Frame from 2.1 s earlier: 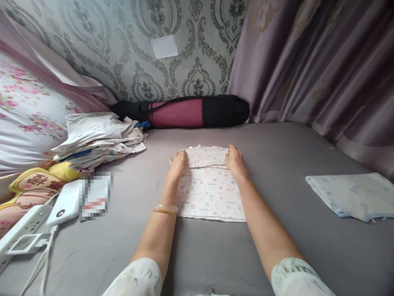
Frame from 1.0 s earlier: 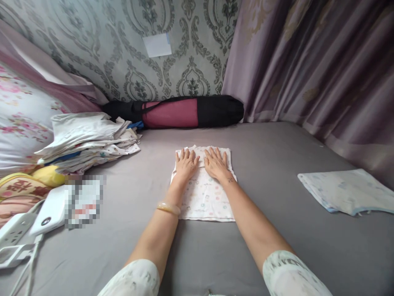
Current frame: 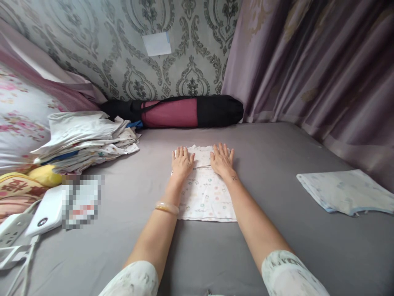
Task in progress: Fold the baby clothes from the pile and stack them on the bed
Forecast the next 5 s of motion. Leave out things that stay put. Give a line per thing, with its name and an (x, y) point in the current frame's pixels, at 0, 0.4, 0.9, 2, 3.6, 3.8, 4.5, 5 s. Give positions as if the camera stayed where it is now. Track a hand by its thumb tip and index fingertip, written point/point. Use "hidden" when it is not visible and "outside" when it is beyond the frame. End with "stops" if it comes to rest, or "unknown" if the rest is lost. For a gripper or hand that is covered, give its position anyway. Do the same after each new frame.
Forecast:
white baby shirt with pink print: (203, 184) (203, 184) (203, 184) (203, 184) (202, 189) (204, 188) (205, 187) (204, 173)
left hand: (194, 155)/(187, 149) (196, 157)/(190, 151) (193, 157)/(186, 151) (190, 174)/(187, 162) (170, 218)/(168, 224) (168, 216)/(166, 224) (169, 215)/(174, 214) (165, 189)/(168, 187)
right hand: (212, 153)/(214, 146) (208, 154)/(210, 148) (213, 154)/(218, 148) (215, 175)/(215, 163) (248, 223)/(240, 226) (253, 223)/(238, 226) (248, 215)/(239, 217) (245, 188)/(240, 187)

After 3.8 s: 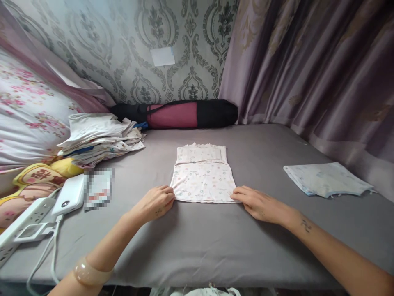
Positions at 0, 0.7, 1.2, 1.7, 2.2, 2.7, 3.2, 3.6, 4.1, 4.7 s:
white baby shirt with pink print: (203, 174) (203, 174) (203, 162) (202, 158) stops
left hand: (172, 199)/(171, 206) (173, 198)/(177, 199) (170, 176)/(172, 175) (176, 152)/(178, 152) (178, 146)/(180, 145) (179, 148)/(179, 149) (181, 146)/(177, 145) (199, 154)/(197, 148) stops
right hand: (243, 202)/(231, 205) (240, 195)/(233, 198) (237, 175)/(233, 175) (227, 150)/(226, 150) (224, 144)/(226, 146) (224, 147)/(227, 149) (223, 143)/(227, 145) (201, 156)/(198, 148) stops

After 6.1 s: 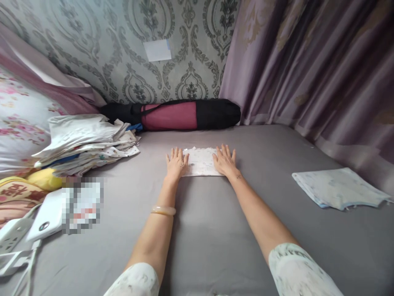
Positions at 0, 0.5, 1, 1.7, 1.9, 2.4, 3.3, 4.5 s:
left hand: (187, 155)/(181, 150) (190, 157)/(187, 152) (176, 151)/(177, 148) (169, 152)/(172, 151) stops
right hand: (214, 155)/(217, 148) (207, 156)/(208, 149) (199, 158)/(200, 150) (186, 156)/(191, 149) (186, 156)/(191, 149) (179, 160)/(182, 152) (179, 160)/(181, 152) unknown

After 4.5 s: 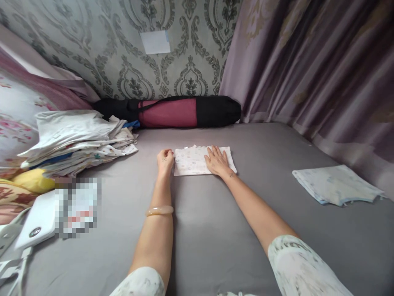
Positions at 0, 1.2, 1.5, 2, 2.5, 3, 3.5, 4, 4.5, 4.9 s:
white baby shirt with pink print: (204, 161) (206, 160) (206, 161) (208, 159) (210, 141) (208, 165) (206, 167) stops
left hand: (170, 152)/(172, 151) (183, 152)/(187, 150) (182, 151)/(185, 151) (183, 151)/(183, 150) (179, 132)/(179, 131) (178, 172)/(185, 173) (197, 162)/(199, 154) (202, 164)/(199, 156) (200, 161)/(196, 155) (196, 160)/(192, 154)

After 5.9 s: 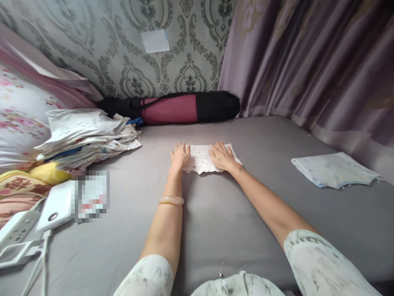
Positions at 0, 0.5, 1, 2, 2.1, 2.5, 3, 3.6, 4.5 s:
white baby shirt with pink print: (207, 159) (207, 159) (207, 159) (207, 159) (207, 159) (207, 159) (207, 158) (208, 158) (256, 162)
left hand: (188, 147)/(187, 144) (180, 147)/(179, 142) (172, 146)/(173, 143) unknown
right hand: (211, 151)/(212, 145) (200, 153)/(201, 146) (192, 153)/(195, 146) (179, 151)/(182, 145) (185, 150)/(187, 143) (199, 158)/(200, 150) (235, 151)/(237, 156) (229, 154)/(231, 157) (286, 158)/(289, 159)

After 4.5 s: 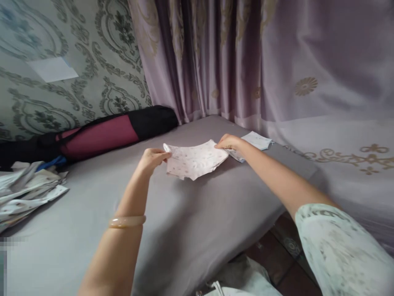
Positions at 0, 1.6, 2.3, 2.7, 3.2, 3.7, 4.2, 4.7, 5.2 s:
white baby shirt with pink print: (195, 160) (246, 144) (244, 148) (244, 147) (245, 145) (245, 145) (245, 145) hidden hidden
left hand: (171, 154)/(168, 158) (231, 149)/(231, 152) (238, 153)/(235, 159) (240, 159)/(238, 162) (196, 172)/(198, 171) (127, 193)/(133, 191) (104, 198)/(110, 197) outside outside
right hand: (215, 148)/(218, 148) (260, 128)/(258, 132) (260, 135)/(262, 131) (254, 134)/(257, 133) (235, 143)/(235, 141) (225, 150)/(220, 143) (172, 170)/(170, 164) (153, 182)/(153, 175) (153, 182)/(153, 176)

